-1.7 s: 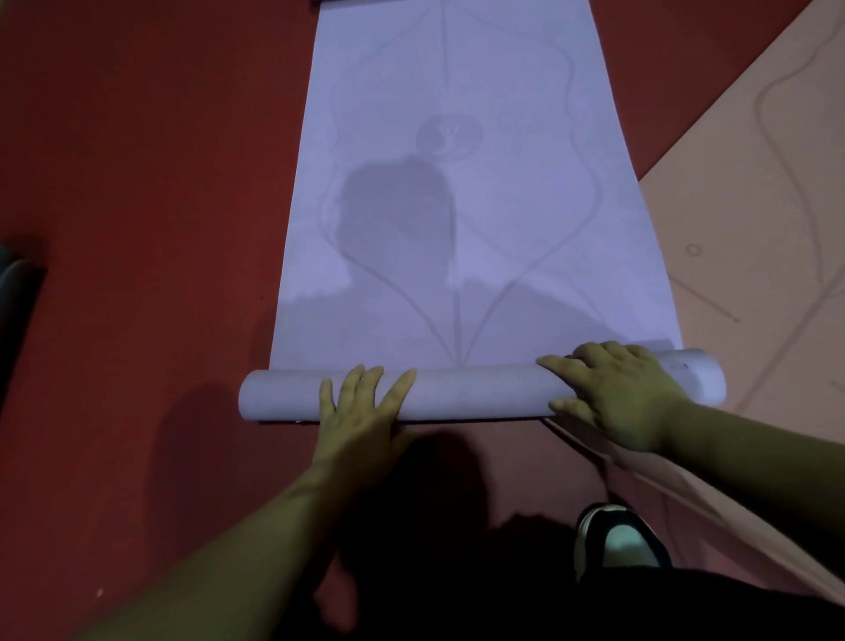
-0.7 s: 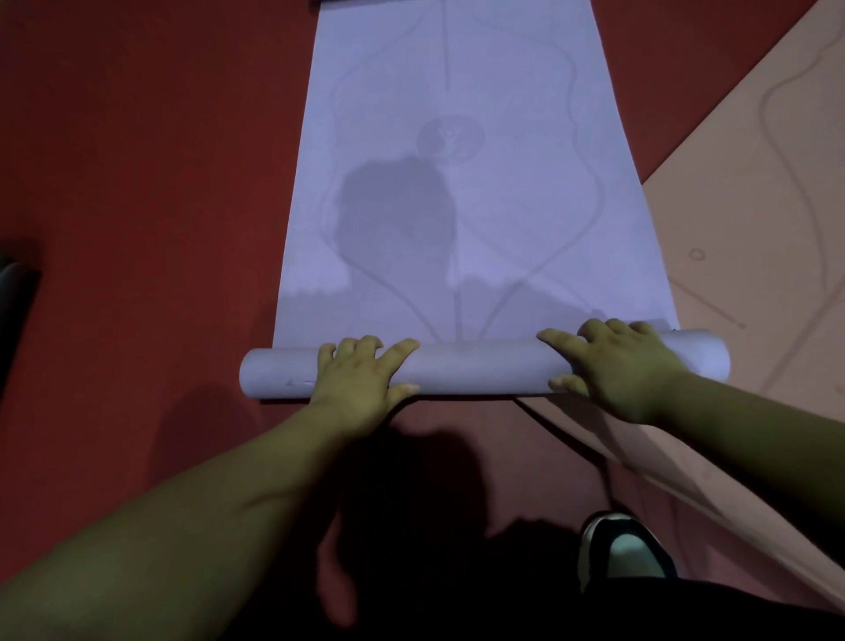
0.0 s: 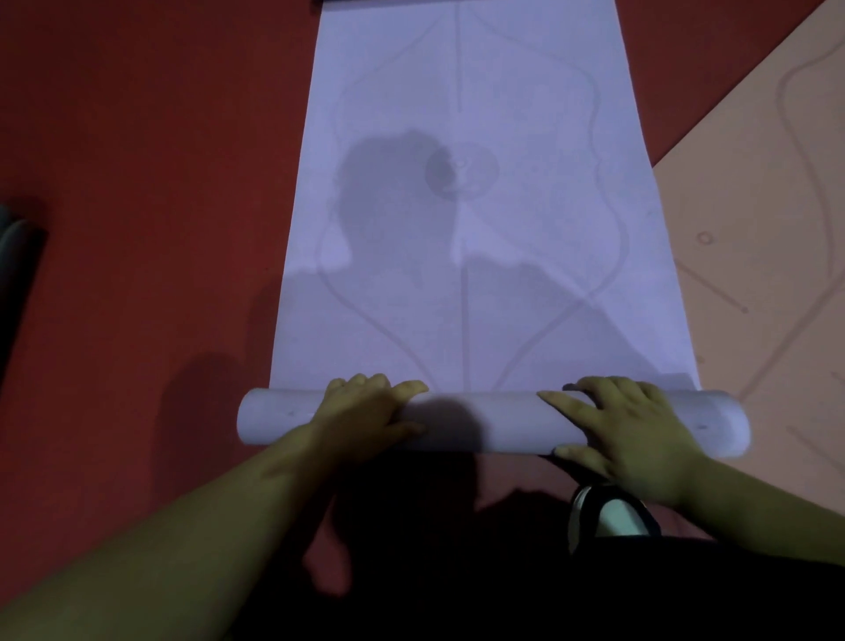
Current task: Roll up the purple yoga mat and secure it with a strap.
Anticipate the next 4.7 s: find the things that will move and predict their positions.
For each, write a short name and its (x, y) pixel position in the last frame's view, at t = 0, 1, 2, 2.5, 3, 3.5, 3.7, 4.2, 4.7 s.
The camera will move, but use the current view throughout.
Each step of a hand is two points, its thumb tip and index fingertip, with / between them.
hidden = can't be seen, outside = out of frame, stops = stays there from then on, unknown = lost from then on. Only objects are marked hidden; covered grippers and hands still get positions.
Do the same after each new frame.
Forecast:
purple yoga mat: (475, 244) (475, 226) (475, 203) (473, 192) (473, 182) (473, 174) (473, 169) (471, 167) (475, 229)
left hand: (421, 427)/(421, 386) (422, 423)/(405, 378) (422, 383)/(404, 332) (418, 361)/(396, 308) (415, 345)/(395, 295) (416, 326)/(397, 281) (417, 342)/(397, 283) (422, 328)/(401, 270) (408, 416)/(391, 362)
right hand: (558, 446)/(552, 397) (558, 404)/(556, 363) (557, 365)/(562, 327) (556, 355)/(562, 315) (556, 343)/(565, 301) (553, 327)/(562, 290) (556, 320)/(552, 271) (549, 328)/(549, 272) (560, 425)/(545, 357)

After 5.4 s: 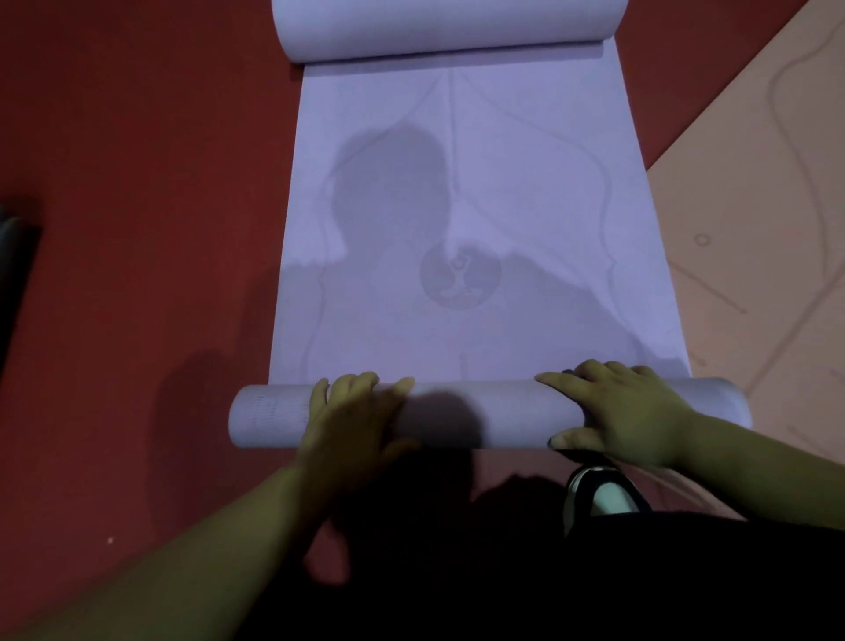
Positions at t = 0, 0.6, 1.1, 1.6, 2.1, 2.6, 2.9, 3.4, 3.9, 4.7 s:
purple yoga mat: (469, 241) (470, 226) (469, 212) (468, 205) (468, 194) (470, 184) (468, 181) (469, 172) (468, 166) (472, 162)
left hand: (421, 444)/(403, 384) (426, 430)/(408, 368) (427, 408)/(411, 347) (432, 388)/(413, 332) (435, 363)/(415, 311) (437, 345)/(416, 291) (438, 346)/(418, 293) (437, 332)/(421, 271) (436, 323)/(422, 262) (435, 311)/(424, 253)
right hand: (555, 441)/(541, 376) (552, 420)/(542, 357) (545, 397)/(554, 348) (544, 379)/(555, 332) (544, 367)/(554, 316) (549, 356)/(558, 305) (544, 339)/(553, 291) (548, 319)/(551, 271) (546, 314)/(553, 266) (542, 315)/(542, 252)

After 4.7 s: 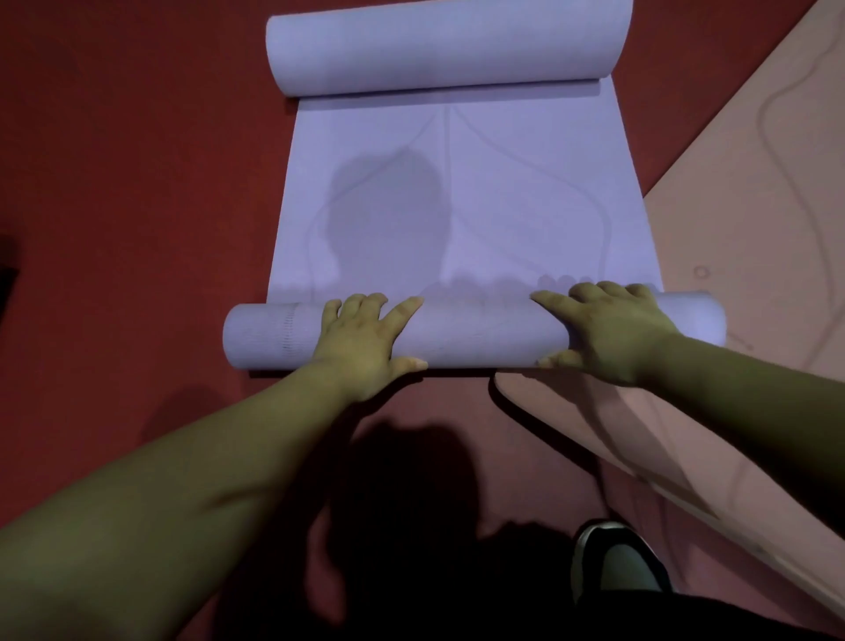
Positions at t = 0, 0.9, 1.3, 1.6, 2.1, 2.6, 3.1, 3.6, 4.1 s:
purple yoga mat: (461, 201) (473, 295) (475, 290) (475, 280) (474, 272) (475, 262) (475, 254) (474, 249) (474, 244)
left hand: (426, 357)/(414, 293) (422, 471)/(424, 400) (426, 469)/(424, 395) (426, 455)/(420, 386) (430, 436)/(415, 366) (424, 410)/(416, 343) (418, 394)/(408, 330) (426, 381)/(412, 319) (431, 382)/(414, 315)
right hand: (540, 360)/(537, 291) (558, 500)/(538, 414) (553, 471)/(543, 402) (552, 458)/(540, 388) (545, 444)/(548, 381) (545, 427)/(554, 367) (545, 413)/(552, 349) (544, 389)/(547, 330) (544, 381)/(545, 320)

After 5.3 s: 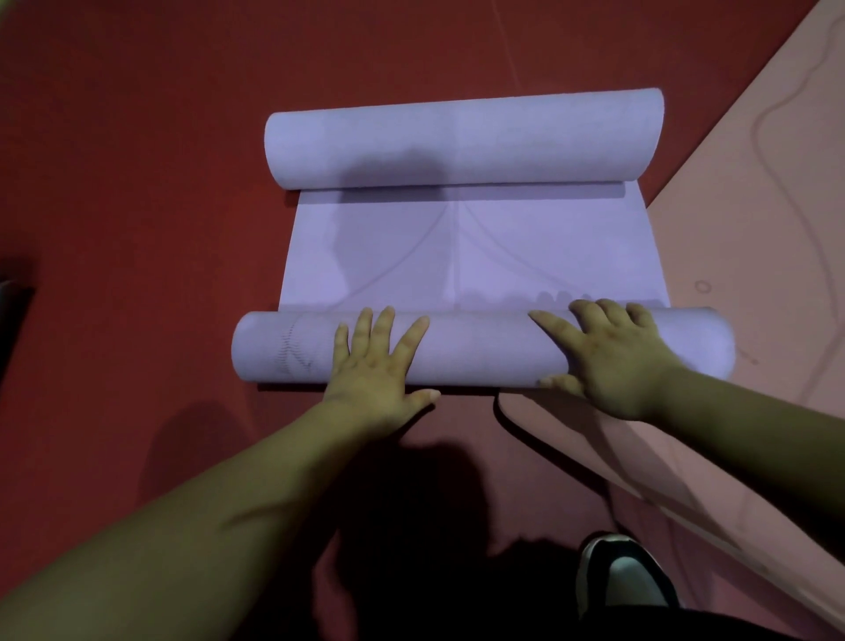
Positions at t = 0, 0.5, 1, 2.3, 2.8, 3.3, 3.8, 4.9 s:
purple yoga mat: (473, 247) (470, 240) (473, 250) (474, 388) (474, 380) (475, 370) (474, 359) (473, 342)
left hand: (437, 389)/(419, 313) (441, 368)/(424, 290) (437, 378)/(422, 306) (438, 537)/(422, 438) (448, 514)/(432, 433) (448, 510)/(434, 422) (445, 473)/(436, 383) (447, 449)/(442, 360)
right hand: (542, 375)/(550, 320) (539, 371)/(548, 304) (540, 383)/(549, 321) (565, 539)/(546, 442) (556, 526)/(544, 428) (547, 501)/(539, 410) (539, 484)/(531, 389) (538, 464)/(534, 368)

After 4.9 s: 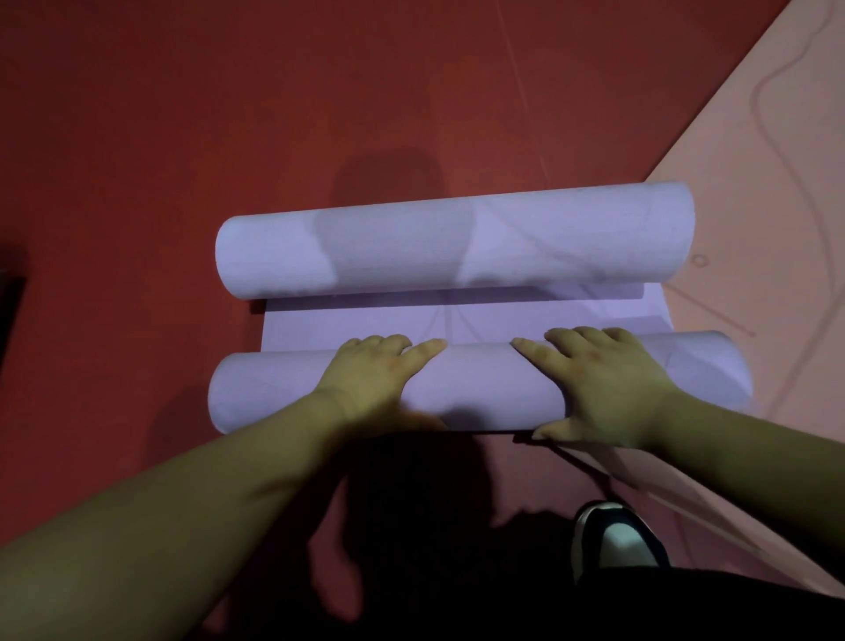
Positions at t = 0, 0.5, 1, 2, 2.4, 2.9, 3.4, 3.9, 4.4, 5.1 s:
purple yoga mat: (467, 319) (465, 310) (463, 305) (471, 373) (467, 363) (467, 349) (468, 339) (468, 327) (466, 319) (466, 308)
left hand: (443, 423)/(437, 337) (440, 406)/(436, 324) (439, 399)/(434, 313) (438, 463)/(436, 367) (439, 471)/(438, 373) (440, 443)/(422, 333) (437, 413)/(420, 323) (436, 410)/(420, 315) (433, 414)/(419, 315) (431, 403)/(419, 301)
right hand: (533, 436)/(529, 342) (529, 420)/(526, 327) (530, 400)/(528, 312) (551, 464)/(524, 363) (544, 472)/(520, 354) (542, 446)/(521, 331) (532, 445)/(518, 336) (528, 412)/(521, 313) (527, 400)/(514, 295) (527, 395)/(516, 289)

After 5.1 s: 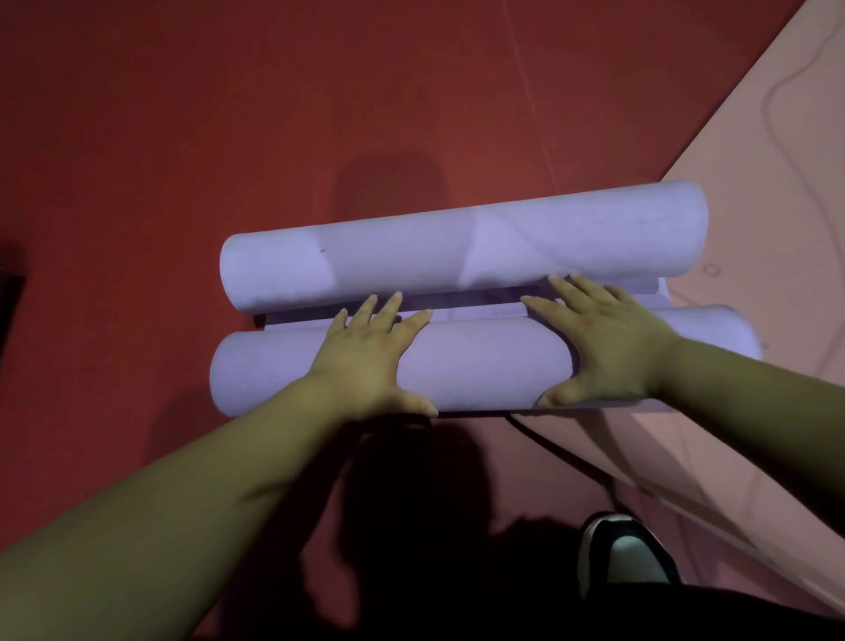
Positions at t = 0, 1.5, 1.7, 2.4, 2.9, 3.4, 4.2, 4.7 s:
purple yoga mat: (474, 313) (469, 284) (469, 281) (478, 348) (475, 392) (479, 373) (476, 345) (475, 334)
left hand: (437, 410)/(426, 305) (435, 378)/(421, 272) (432, 371)/(422, 266) (414, 443)/(426, 337) (414, 495)/(419, 377) (436, 395)/(409, 333) (439, 359)/(412, 302) (441, 370)/(416, 308)
right hand: (536, 403)/(525, 294) (535, 370)/(518, 254) (533, 369)/(520, 255) (563, 443)/(526, 331) (557, 503)/(520, 376) (539, 462)/(538, 366) (528, 384)/(537, 313) (525, 360)/(536, 279)

